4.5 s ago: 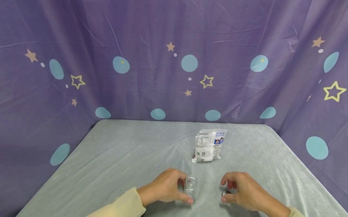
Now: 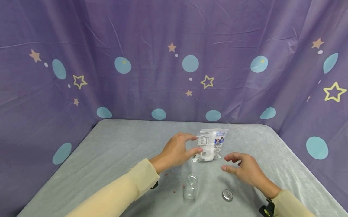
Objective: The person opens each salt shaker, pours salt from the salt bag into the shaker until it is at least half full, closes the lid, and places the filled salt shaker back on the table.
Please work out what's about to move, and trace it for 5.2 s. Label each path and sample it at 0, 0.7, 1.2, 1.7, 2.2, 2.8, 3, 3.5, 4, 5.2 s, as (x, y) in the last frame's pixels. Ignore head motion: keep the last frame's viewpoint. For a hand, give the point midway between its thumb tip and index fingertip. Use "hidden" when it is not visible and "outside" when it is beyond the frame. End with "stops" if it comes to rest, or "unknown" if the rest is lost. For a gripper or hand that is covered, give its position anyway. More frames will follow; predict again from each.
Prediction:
right hand: (219, 163) (219, 159) (219, 158) (218, 156) (217, 153) (215, 154) (215, 154) (213, 154) (211, 156) (214, 155)

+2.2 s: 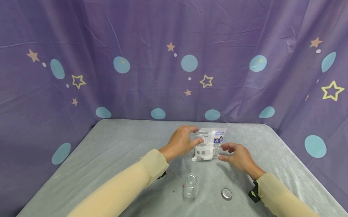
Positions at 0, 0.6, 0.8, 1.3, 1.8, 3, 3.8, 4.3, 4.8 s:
white plastic salt bag: (209, 144) (209, 144) (209, 144) (209, 144) (209, 144) (210, 147) (212, 147) (213, 149) (215, 149)
left hand: (197, 135) (198, 134) (199, 134) (200, 134) (200, 135) (198, 140) (198, 140) (197, 141) (198, 143)

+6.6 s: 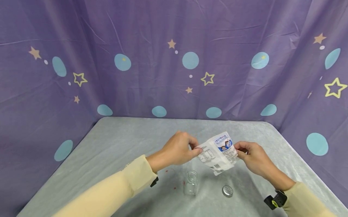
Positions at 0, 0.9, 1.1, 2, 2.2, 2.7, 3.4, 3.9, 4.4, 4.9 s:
white plastic salt bag: (218, 154) (218, 159) (218, 159) (217, 160) (217, 160) (216, 160) stops
left hand: (196, 154) (195, 162) (195, 164) (192, 168) (191, 168) stops

